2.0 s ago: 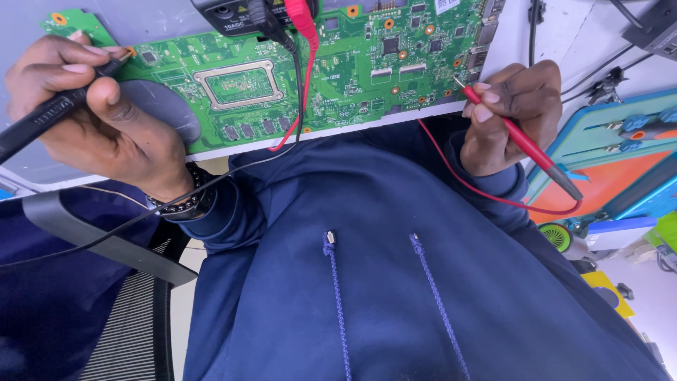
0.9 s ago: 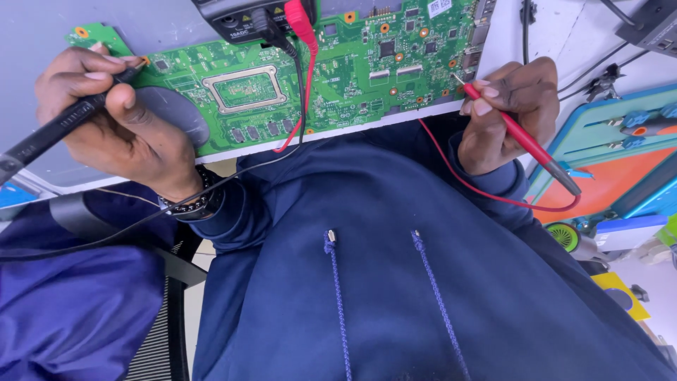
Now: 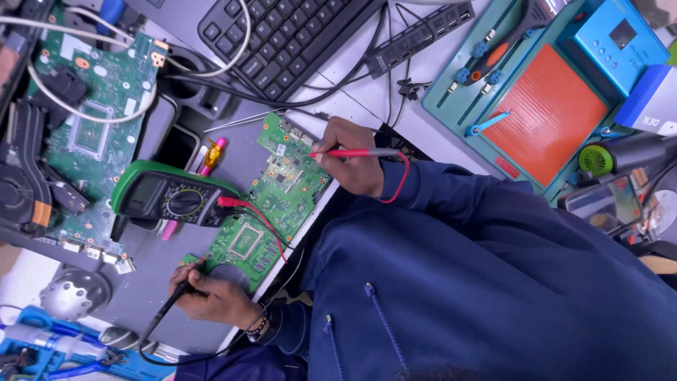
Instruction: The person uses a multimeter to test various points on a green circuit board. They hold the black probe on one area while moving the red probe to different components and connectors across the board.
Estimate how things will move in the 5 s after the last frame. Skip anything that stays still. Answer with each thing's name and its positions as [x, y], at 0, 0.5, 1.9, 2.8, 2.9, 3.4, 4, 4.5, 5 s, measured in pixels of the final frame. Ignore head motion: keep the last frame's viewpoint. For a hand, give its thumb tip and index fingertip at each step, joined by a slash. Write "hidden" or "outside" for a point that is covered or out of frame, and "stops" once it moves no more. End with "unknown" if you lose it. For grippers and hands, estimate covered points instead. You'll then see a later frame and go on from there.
red multimeter probe: [355, 153] [347, 156] [281, 117] [276, 120] [274, 117] [273, 120] [300, 114] [339, 129] [342, 128]
black multimeter probe: [173, 297] [174, 299] [182, 296] [178, 296] [179, 288] [177, 293] [178, 292] [172, 314] [169, 298]
right hand: [319, 153]/[324, 155] [307, 158]/[308, 153] [263, 143]/[265, 134] [265, 148]/[264, 141] [264, 146]/[263, 142] [262, 147]/[263, 142] [277, 149]/[273, 114] [317, 145]/[322, 132] [316, 145]/[325, 136]

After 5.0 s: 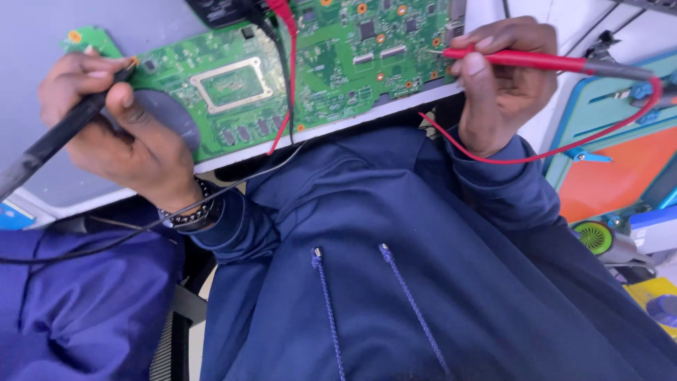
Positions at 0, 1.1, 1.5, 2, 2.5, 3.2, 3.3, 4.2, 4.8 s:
red multimeter probe: [540, 61] [525, 64] [525, 78] [525, 76] [524, 77] [525, 73] [526, 72] [522, 73] [526, 90]
black multimeter probe: [64, 130] [59, 128] [63, 124] [59, 132] [60, 131] [60, 130] [51, 131] [57, 143] [64, 140]
left hand: [110, 96]/[108, 85] [100, 96]/[100, 79] [107, 92]/[103, 78] [111, 95]/[105, 76] [110, 93]/[109, 76] [108, 92]/[104, 72] [104, 88]/[104, 71] [109, 97]/[109, 78] [116, 97]/[110, 77]
right hand: [477, 51]/[487, 46] [467, 50]/[481, 46] [463, 55]/[469, 54] [464, 54]/[471, 53] [464, 57]/[472, 54] [465, 52]/[473, 49] [464, 53]/[474, 47] [462, 55]/[475, 49] [466, 70]/[477, 64]

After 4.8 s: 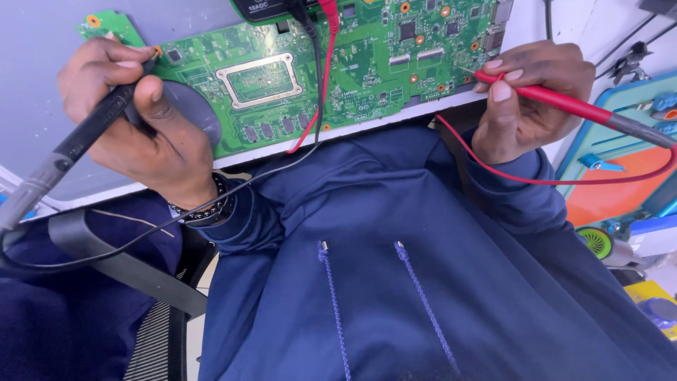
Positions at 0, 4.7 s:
black multimeter probe: [83, 139] [93, 96]
left hand: [143, 94]/[131, 69] [104, 74]/[122, 54]

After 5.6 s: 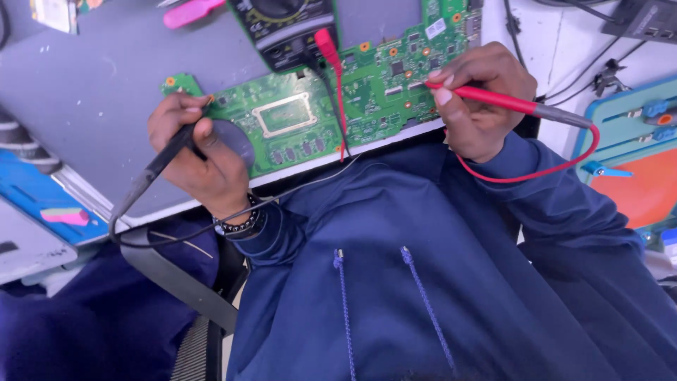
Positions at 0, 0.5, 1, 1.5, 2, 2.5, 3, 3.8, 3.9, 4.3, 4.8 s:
red multimeter probe: [499, 101] [485, 103] [485, 107] [486, 108] [489, 109] [486, 107] [552, 84] [551, 103] [550, 110] [518, 98] [546, 66]
right hand: [441, 85]/[450, 84] [432, 82]/[444, 82] [436, 88]/[459, 81] [435, 87]/[454, 83] [434, 85]/[452, 82] [435, 85]/[449, 82] [497, 62]/[515, 57] [494, 80]/[511, 79] [491, 82]/[510, 82] [471, 82]/[494, 71] [494, 83]/[507, 68]

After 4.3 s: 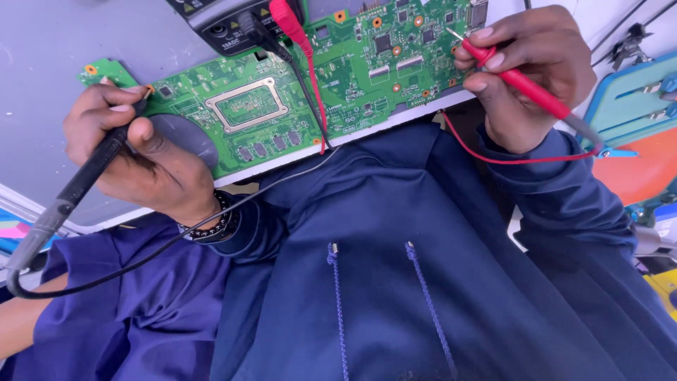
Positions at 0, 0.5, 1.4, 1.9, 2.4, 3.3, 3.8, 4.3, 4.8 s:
red multimeter probe: [529, 89] [565, 49] [508, 111] [481, 104] [480, 98] [477, 98] [477, 102] [474, 101] [476, 108]
black multimeter probe: [85, 178] [88, 179] [82, 198] outside outside [265, 7] [171, 115] [110, 252] [76, 253]
green and black multimeter: [235, 19] [235, 19] [235, 19] [235, 19] [235, 19] outside [111, 20] outside outside
left hand: [131, 130]/[124, 115] [133, 135]/[127, 114] [121, 173]/[124, 135] unknown
right hand: [474, 70]/[501, 54] [502, 71]/[516, 50] [471, 92]/[473, 72] [427, 79]/[446, 63] [428, 84]/[455, 61] [431, 85]/[451, 58] [428, 84]/[447, 58] [427, 80]/[446, 55] [428, 84]/[450, 61]

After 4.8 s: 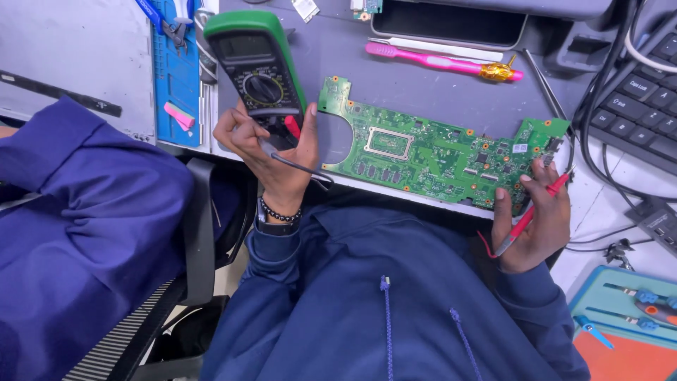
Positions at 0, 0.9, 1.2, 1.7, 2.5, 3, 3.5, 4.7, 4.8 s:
red multimeter probe: [530, 214] [528, 215] [525, 218] [568, 248] [518, 168] [490, 160] [494, 170] [500, 184] [497, 187]
black multimeter probe: [264, 144] [239, 151] [277, 226] [271, 128] [301, 143] [305, 174] [324, 183] [319, 127] [318, 127]
green circuit board: [434, 155] [434, 155] [434, 155] [434, 155] [426, 152] [426, 149] [428, 157] [441, 169] [440, 171]
left hand: [311, 104]/[264, 130] [303, 132]/[235, 137] [278, 219]/[293, 196] [309, 141]/[310, 113] [328, 128]/[326, 108] [335, 152]/[336, 144] [350, 159]/[357, 156] [344, 126]/[355, 124] [344, 126]/[355, 126]
right hand: [506, 187]/[526, 180] [505, 189]/[523, 180] [502, 193]/[523, 184] [566, 237]/[580, 200] [499, 164]/[495, 160] [445, 153]/[456, 144] [453, 161]/[462, 152] [462, 170]/[474, 168] [459, 169]/[473, 170]

